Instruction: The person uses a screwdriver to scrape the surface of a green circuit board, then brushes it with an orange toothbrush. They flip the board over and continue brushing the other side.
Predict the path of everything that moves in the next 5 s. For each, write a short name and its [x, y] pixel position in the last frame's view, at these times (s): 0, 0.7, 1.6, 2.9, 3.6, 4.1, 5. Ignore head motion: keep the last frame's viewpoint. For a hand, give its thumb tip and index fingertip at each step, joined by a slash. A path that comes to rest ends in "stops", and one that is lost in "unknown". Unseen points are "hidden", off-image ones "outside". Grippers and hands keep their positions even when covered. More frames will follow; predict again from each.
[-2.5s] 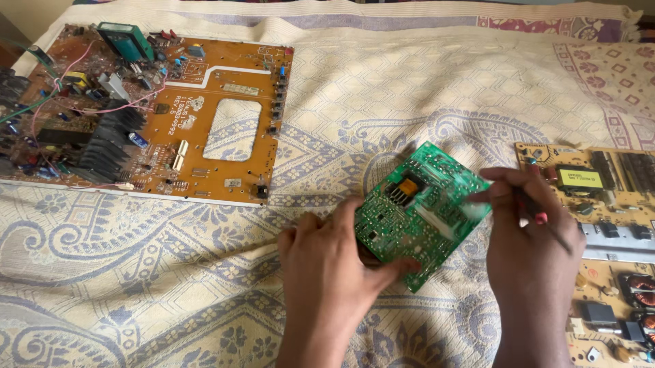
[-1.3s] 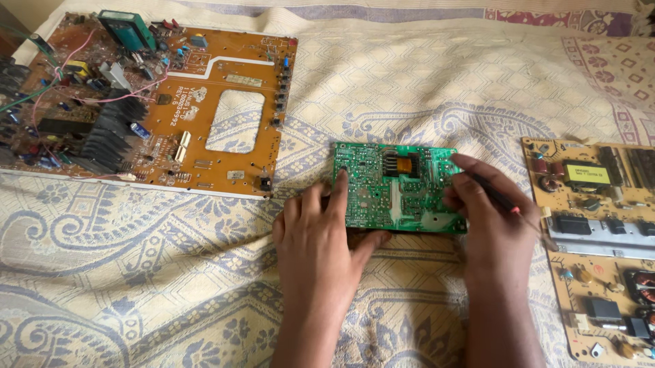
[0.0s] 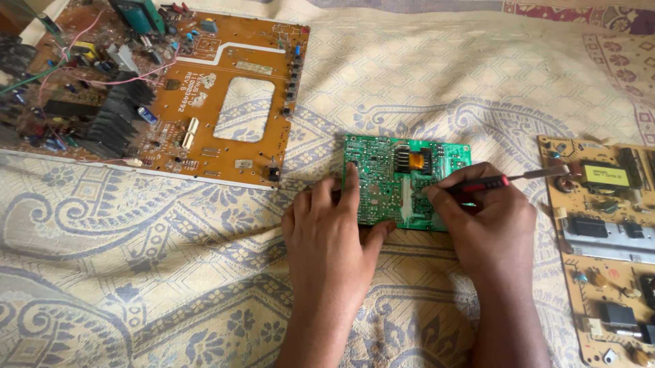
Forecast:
red and black screwdriver tool: [481, 184] [460, 173] [452, 174] [458, 173] [459, 174] [458, 175] [384, 168]
left hand: [388, 229]/[347, 164] [377, 224]/[347, 169] [376, 223]/[346, 169] [376, 224]/[351, 166] [376, 225]/[351, 168] [376, 226]/[351, 170] [395, 196]/[383, 157]
right hand: [435, 191]/[448, 189] [421, 180]/[436, 178] [415, 181]/[429, 179] [415, 174]/[428, 170] [415, 174]/[429, 171] [415, 181]/[426, 177] [395, 201]/[385, 177]

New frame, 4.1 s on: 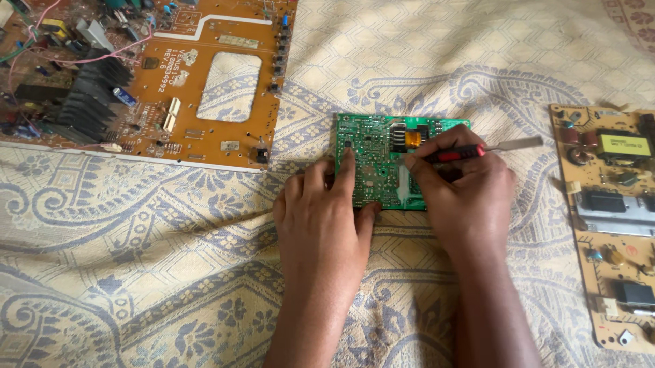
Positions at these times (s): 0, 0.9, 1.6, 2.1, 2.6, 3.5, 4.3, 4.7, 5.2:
red and black screwdriver tool: [457, 153] [377, 147] [346, 185] [341, 190] [332, 191] [310, 188] [308, 189] [311, 189] [313, 201]
left hand: [372, 210]/[344, 152] [388, 177]/[374, 136] [366, 177]/[350, 171] [364, 180]/[351, 173] [358, 178]/[334, 181] [346, 176]/[325, 182] [336, 196]/[317, 193] [337, 196]/[320, 193] [345, 201]/[333, 195]
right hand: [411, 161]/[424, 156] [390, 183]/[379, 157] [451, 154]/[467, 120] [445, 154]/[464, 114] stops

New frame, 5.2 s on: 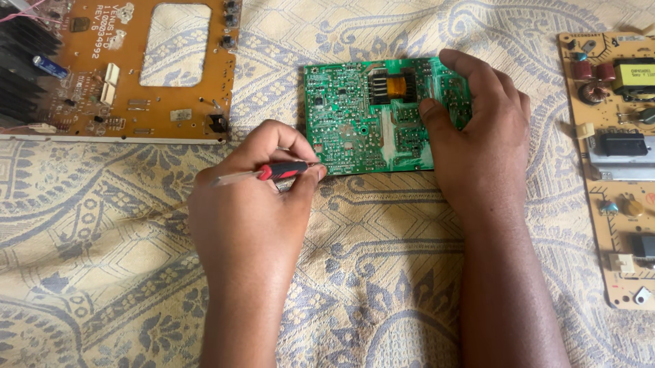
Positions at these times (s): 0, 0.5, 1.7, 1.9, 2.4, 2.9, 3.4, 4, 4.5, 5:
red and black screwdriver tool: [281, 170] [262, 137] [275, 150] [278, 151] [273, 146] [286, 143] [292, 144] [293, 154] [291, 148] [276, 141]
left hand: [318, 167]/[303, 161] [311, 149]/[294, 145] [315, 151]/[301, 150] [313, 151]/[305, 147] [315, 152]/[299, 152] [319, 152]/[308, 152] [317, 153]/[309, 153] [316, 153]/[312, 154] [322, 154]/[315, 151] [319, 139]/[301, 141]
right hand: [427, 107]/[448, 60] [427, 107]/[449, 61] [421, 113]/[444, 61] stops

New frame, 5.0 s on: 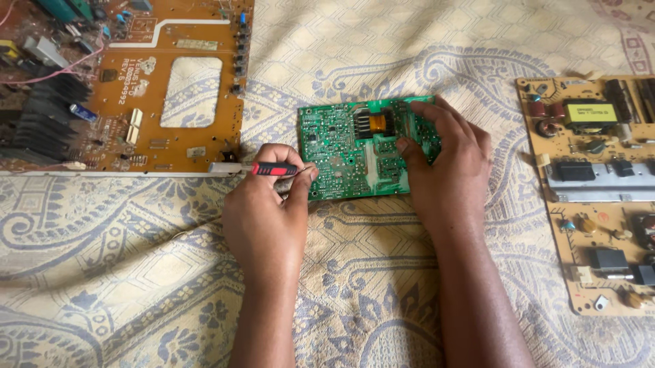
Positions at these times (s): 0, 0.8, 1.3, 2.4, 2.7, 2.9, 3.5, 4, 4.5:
red and black screwdriver tool: [273, 169] [280, 174] [294, 169] [283, 173] [293, 178] [288, 181] [269, 182] [268, 177] [272, 173]
left hand: [313, 167]/[296, 169] [309, 180]/[302, 180] [306, 177]/[312, 178] [309, 176]/[305, 175] [317, 173]/[315, 176] [313, 175]/[311, 179] [306, 182]/[303, 182] [309, 183]/[299, 187] [307, 175]/[299, 179]

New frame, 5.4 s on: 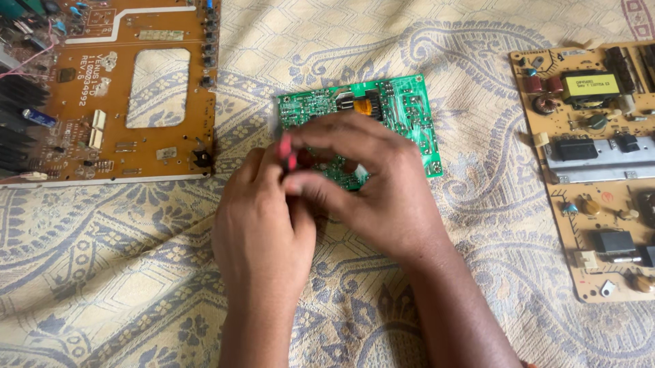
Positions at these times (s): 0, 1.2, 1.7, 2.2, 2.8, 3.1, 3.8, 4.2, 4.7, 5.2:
green circuit board: [359, 136] [354, 137] [354, 138] [353, 139] [352, 145] [353, 143] [348, 144] [338, 140] [346, 140] [346, 140]
red and black screwdriver tool: [288, 153] [404, 94] [364, 100] [369, 112] [387, 127] [390, 125] [412, 112] [402, 118] [394, 127] [404, 116]
left hand: [294, 181]/[284, 159] [328, 191]/[273, 140] [326, 193]/[277, 137] [326, 191]/[276, 136] [327, 197]/[274, 141] [329, 195]/[275, 138] [330, 196]/[269, 141] [301, 180]/[277, 144] [248, 140]/[246, 125] [260, 153]/[230, 126]
right hand: [292, 187]/[295, 141] [365, 127]/[366, 109] [347, 141]/[354, 126] [352, 141]/[359, 121] [362, 144]/[364, 134] [367, 141]/[378, 141] [371, 137]/[378, 121] [363, 142]/[369, 131] [364, 146]/[370, 132] [369, 131]/[376, 114]

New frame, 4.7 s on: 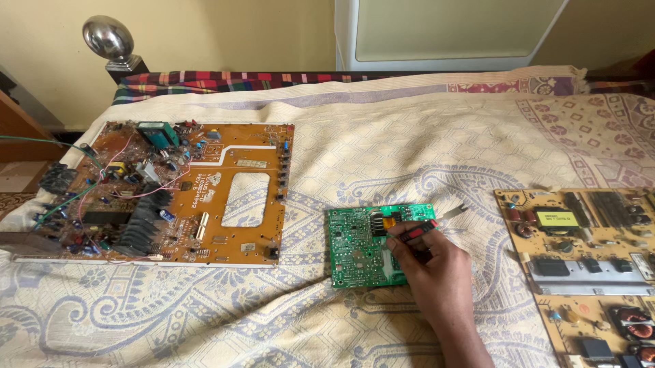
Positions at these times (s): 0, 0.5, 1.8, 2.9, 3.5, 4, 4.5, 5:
red and black screwdriver tool: [418, 231] [426, 224] [425, 240] [423, 240] [416, 240] [421, 240] [414, 239] [470, 230]
left hand: [316, 239]/[311, 226] [326, 250]/[305, 228] [391, 308]/[362, 248] [394, 306]/[364, 247] [392, 307]/[363, 248] [393, 307]/[364, 248] [391, 307]/[363, 250] [360, 288]/[321, 250]
right hand: [394, 245]/[399, 234] [398, 234]/[404, 221] [394, 248]/[396, 243] [391, 252]/[394, 247] [386, 245]/[389, 240] [388, 249]/[390, 245] [389, 253]/[391, 247] [430, 218]/[438, 214]

